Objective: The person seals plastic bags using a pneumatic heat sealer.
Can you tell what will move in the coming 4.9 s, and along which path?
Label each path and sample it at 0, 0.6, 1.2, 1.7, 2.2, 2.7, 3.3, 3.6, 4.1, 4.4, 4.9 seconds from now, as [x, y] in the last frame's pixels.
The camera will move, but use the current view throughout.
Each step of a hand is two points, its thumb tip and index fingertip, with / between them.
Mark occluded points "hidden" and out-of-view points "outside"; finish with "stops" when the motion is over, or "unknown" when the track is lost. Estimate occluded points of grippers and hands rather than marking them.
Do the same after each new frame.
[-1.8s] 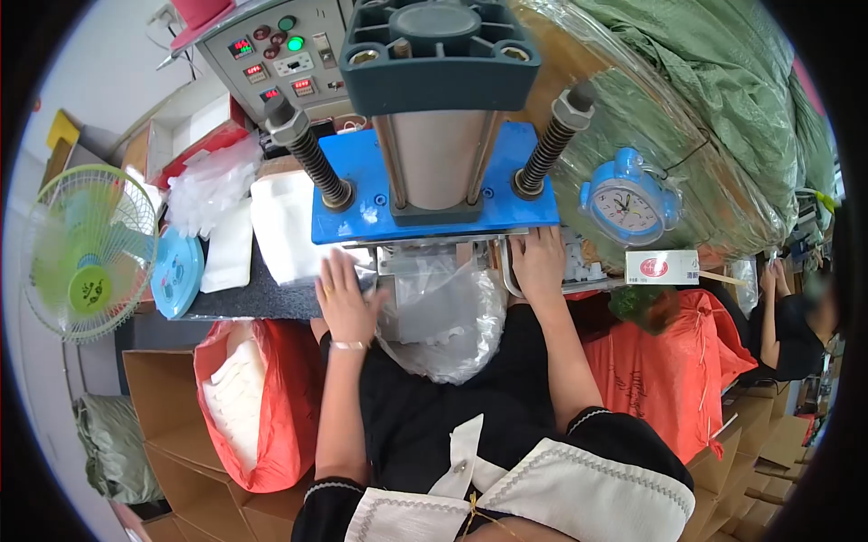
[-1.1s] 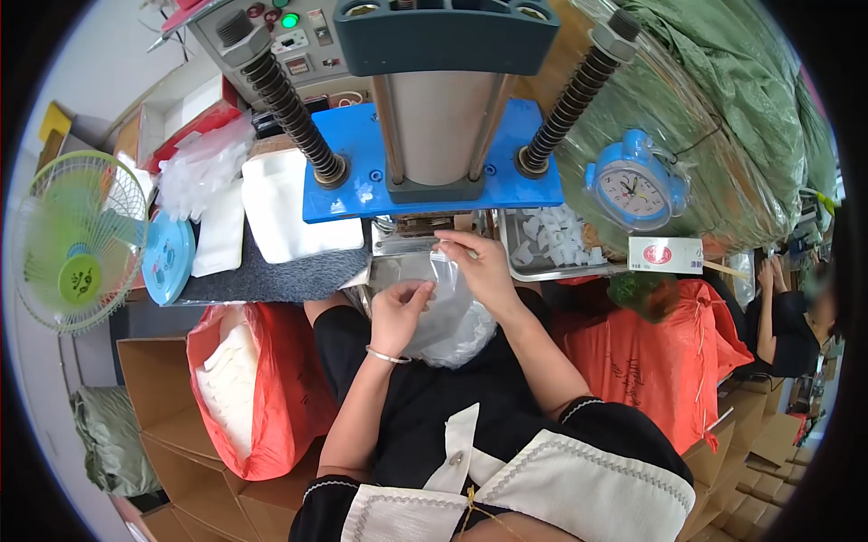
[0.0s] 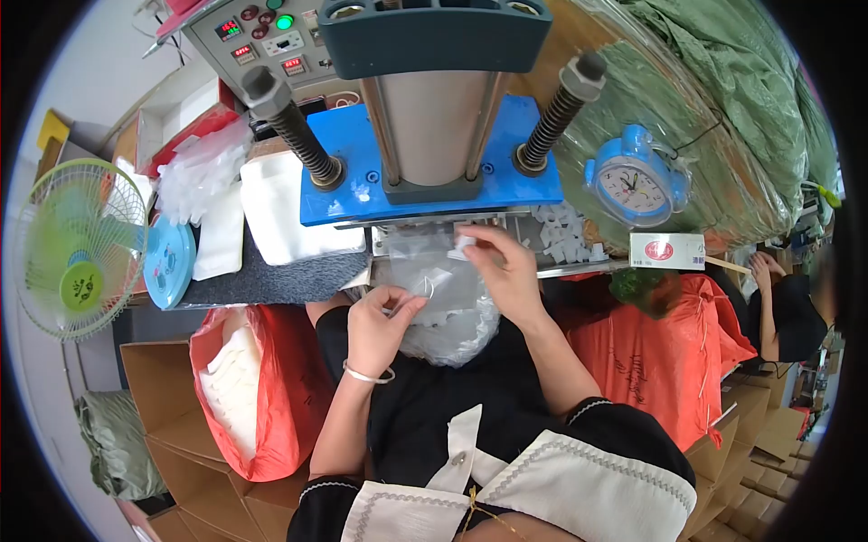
clear plastic pouch: [427, 282] [439, 275] [423, 247] hidden hidden hidden hidden hidden hidden hidden hidden
clear plastic pouch: hidden hidden hidden hidden [339, 268] [390, 287] [434, 294] [426, 284] [424, 261] [424, 261] hidden
clear plastic pouch: hidden hidden hidden hidden hidden hidden hidden hidden hidden [419, 280] [441, 290]
small white plastic spout: hidden hidden hidden hidden hidden hidden hidden hidden hidden [481, 244] [458, 248]
left hand: [416, 297]/[407, 299] [419, 246]/[414, 256] [415, 301]/[404, 300] [419, 250]/[423, 261] [370, 289]/[362, 274] [400, 296]/[390, 296] [435, 291]/[431, 297] [415, 252]/[417, 262] [373, 270]/[339, 242] [407, 304]/[394, 303] [431, 287]/[429, 290]
right hand: [472, 246]/[468, 227] [524, 254]/[521, 239] [461, 254]/[454, 242] [517, 216]/[517, 203] [516, 224]/[517, 211] [527, 234]/[525, 227] [453, 254]/[447, 245] [503, 226]/[510, 211] [521, 222]/[520, 207] [476, 251]/[477, 235] [459, 241]/[461, 228]

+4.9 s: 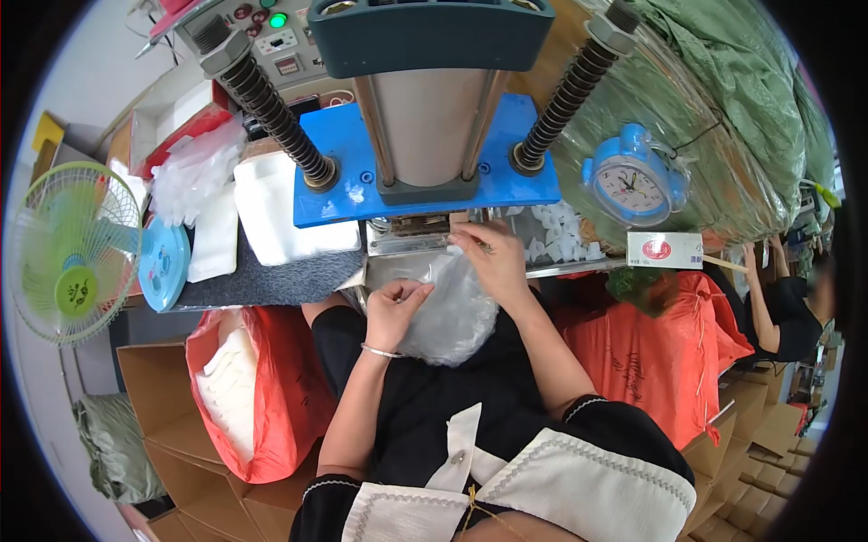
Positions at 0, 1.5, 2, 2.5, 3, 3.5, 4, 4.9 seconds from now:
clear plastic pouch: hidden [427, 299] [431, 295] [420, 265] [420, 265] hidden hidden hidden
clear plastic pouch: hidden hidden hidden hidden hidden hidden [328, 271] [427, 282]
small white plastic spout: hidden [436, 253] [434, 234] [430, 231] [426, 227] hidden hidden hidden
left hand: [427, 287]/[425, 290] [427, 293]/[425, 298] [420, 277]/[423, 282] [357, 249]/[321, 226] [416, 306]/[401, 309] [418, 255]/[418, 266] [375, 291]/[346, 259] [411, 252]/[409, 278]
right hand: [455, 240]/[457, 227] [439, 247]/[440, 235] [453, 243]/[458, 224] [518, 232]/[517, 217] [467, 263]/[453, 253] [500, 221]/[503, 206] [520, 219]/[520, 208] [504, 214]/[506, 204]

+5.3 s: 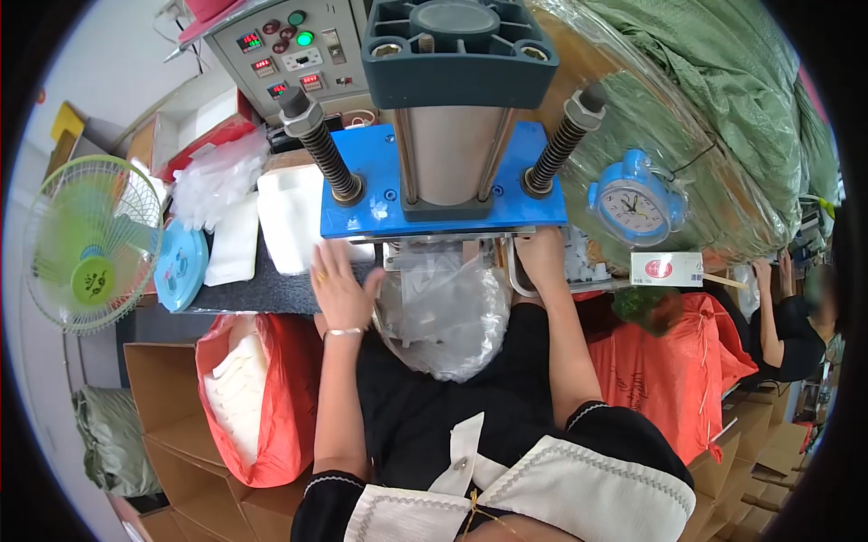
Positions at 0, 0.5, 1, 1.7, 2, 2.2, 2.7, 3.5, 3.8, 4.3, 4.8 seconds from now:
clear plastic pouch: hidden [401, 298] [441, 311] [442, 287] [442, 287] hidden hidden hidden hidden hidden hidden
clear plastic pouch: hidden hidden hidden [351, 278] [424, 289] [442, 300] [447, 307] [436, 276] [436, 276] hidden hidden
clear plastic pouch: hidden hidden hidden hidden hidden hidden hidden [332, 290] [439, 301] [443, 307] [436, 287]
small white plastic spout: hidden hidden hidden hidden [471, 266] [451, 272] [453, 270] [444, 252] [441, 244] hidden hidden
left hand: [379, 271]/[340, 244] [381, 311]/[375, 312] [442, 304]/[442, 307] [382, 289]/[364, 274] [418, 314]/[405, 318] [438, 313]/[428, 316] [445, 303]/[444, 306] [351, 301]/[350, 298] [427, 319]/[412, 318] [430, 291]/[431, 297] [384, 274]/[350, 248]
right hand: [521, 231]/[527, 217] [538, 244]/[542, 234] [455, 269]/[452, 261] [533, 238]/[534, 229] [482, 264]/[472, 244] [456, 265]/[445, 254] [454, 265]/[449, 253] [532, 238]/[532, 231] [478, 266]/[478, 261] [479, 250]/[487, 243] [526, 235]/[526, 223]

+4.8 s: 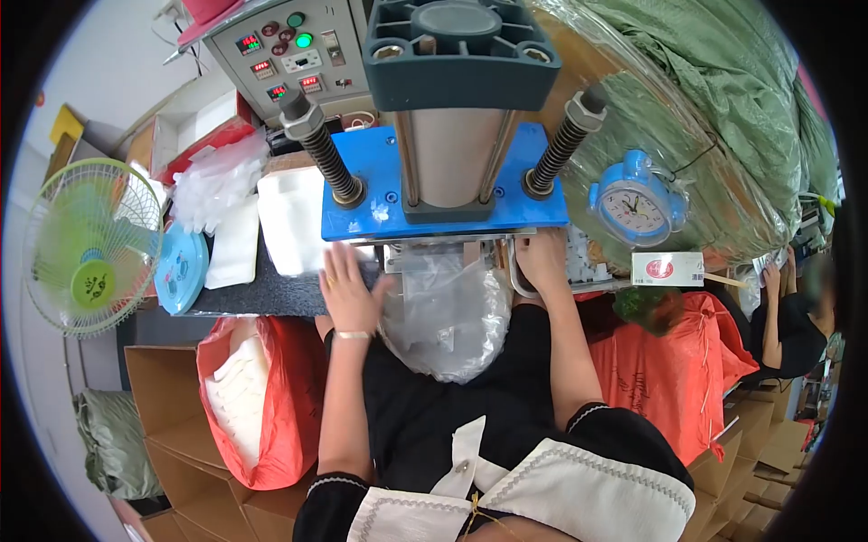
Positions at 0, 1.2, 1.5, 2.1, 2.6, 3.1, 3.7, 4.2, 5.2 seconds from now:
clear plastic pouch: hidden hidden [354, 289] [447, 311] [439, 278] [439, 278] hidden hidden hidden
clear plastic pouch: hidden hidden hidden hidden hidden hidden hidden [345, 301] [448, 313]
small white plastic spout: hidden hidden [513, 257] [451, 259] [447, 253] [443, 246] hidden hidden hidden
small white plastic spout: hidden hidden hidden hidden hidden hidden hidden [537, 249] [451, 255]
left hand: [385, 276]/[350, 251] [367, 254]/[323, 233] [360, 307]/[355, 310] [438, 298]/[437, 307] [379, 269]/[339, 238] [432, 319]/[417, 319] [435, 266]/[432, 279] [367, 314]/[358, 306] [439, 291]/[439, 296]
right hand: [526, 236]/[527, 224] [528, 247]/[528, 235] [514, 260]/[513, 252] [471, 264]/[470, 248] [527, 246]/[533, 232] [474, 279]/[471, 275] [540, 234]/[538, 218] [542, 247]/[546, 236] [482, 256]/[485, 246]

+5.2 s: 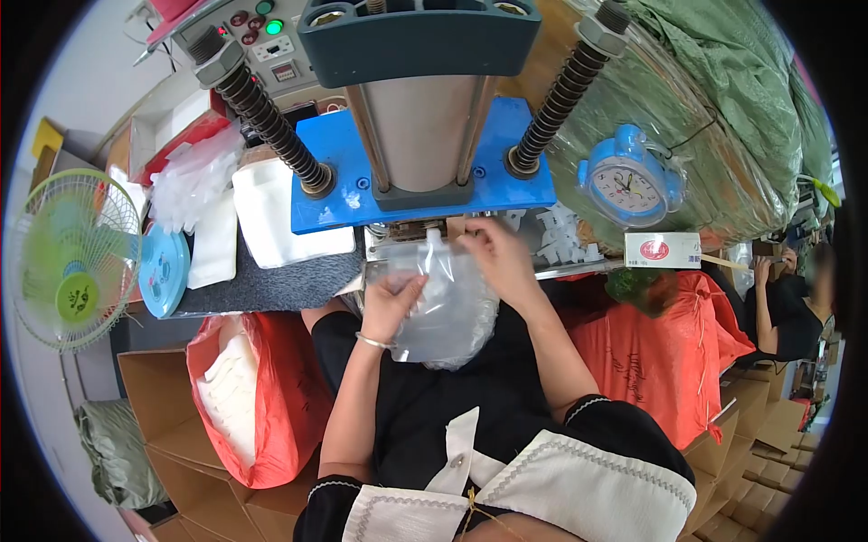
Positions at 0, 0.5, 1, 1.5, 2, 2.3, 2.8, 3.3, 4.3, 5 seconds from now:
clear plastic pouch: [434, 299] [423, 276] [423, 276] hidden hidden hidden hidden hidden hidden hidden
clear plastic pouch: hidden hidden hidden hidden [344, 284] [425, 293] [429, 279] [420, 273] hidden hidden
clear plastic pouch: hidden hidden hidden hidden hidden hidden hidden [350, 288] [422, 276] hidden
left hand: [423, 278]/[424, 283] [362, 260]/[322, 234] [420, 304]/[408, 307] [413, 253]/[409, 262] [348, 299]/[342, 298] [422, 310]/[410, 311] [412, 255]/[409, 265] [354, 303]/[346, 303] [366, 270]/[328, 240] [423, 291]/[419, 297]
right hand: [466, 239]/[469, 229] [511, 220]/[511, 206] [450, 258]/[438, 242] [519, 219]/[515, 204] [485, 258]/[482, 251] [450, 270]/[444, 263] [532, 217]/[532, 207] [502, 239]/[506, 228] [518, 213]/[520, 205] [443, 253]/[435, 243]

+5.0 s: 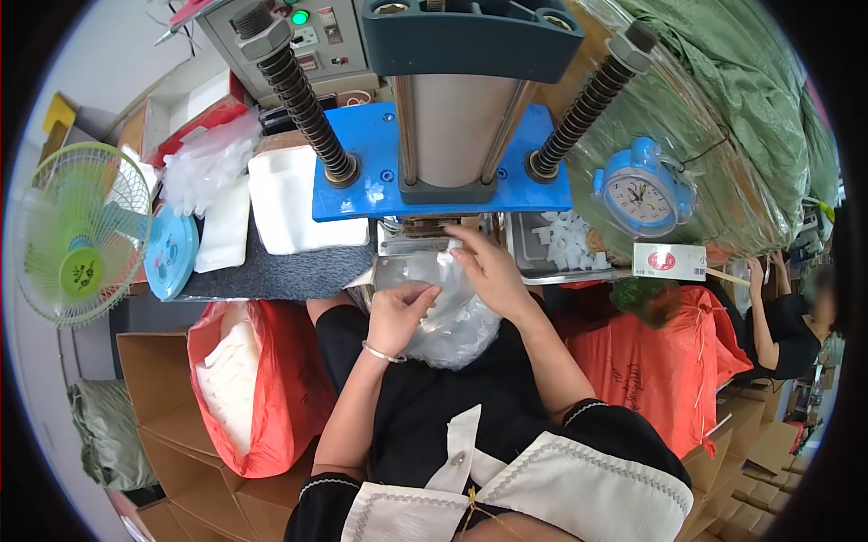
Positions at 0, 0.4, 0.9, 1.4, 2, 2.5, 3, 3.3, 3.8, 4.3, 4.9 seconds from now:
clear plastic pouch: hidden hidden [425, 280] [444, 286] [444, 275] [444, 275] hidden hidden hidden hidden hidden
clear plastic pouch: hidden hidden hidden hidden hidden [344, 283] [440, 287] [446, 297] [435, 277] [435, 273] hidden
small white plastic spout: hidden hidden hidden hidden hidden [514, 242] [447, 251] [448, 238] hidden hidden hidden
left hand: [434, 288]/[429, 294] [378, 237]/[337, 224] [409, 303]/[399, 301] [431, 296]/[430, 298] [425, 254]/[422, 261] [358, 287]/[353, 291] [432, 285]/[433, 284] [430, 273]/[434, 277] [400, 272]/[397, 271] [368, 254]/[338, 224] [371, 285]/[371, 270]
right hand: [457, 251]/[449, 241] [530, 229]/[530, 214] [481, 257]/[469, 249] [471, 246]/[460, 242] [530, 213]/[531, 196] [523, 238]/[515, 232] [455, 249]/[449, 236] [472, 238]/[469, 225] [418, 321]/[418, 300] [440, 375]/[437, 371] [518, 210]/[519, 201]

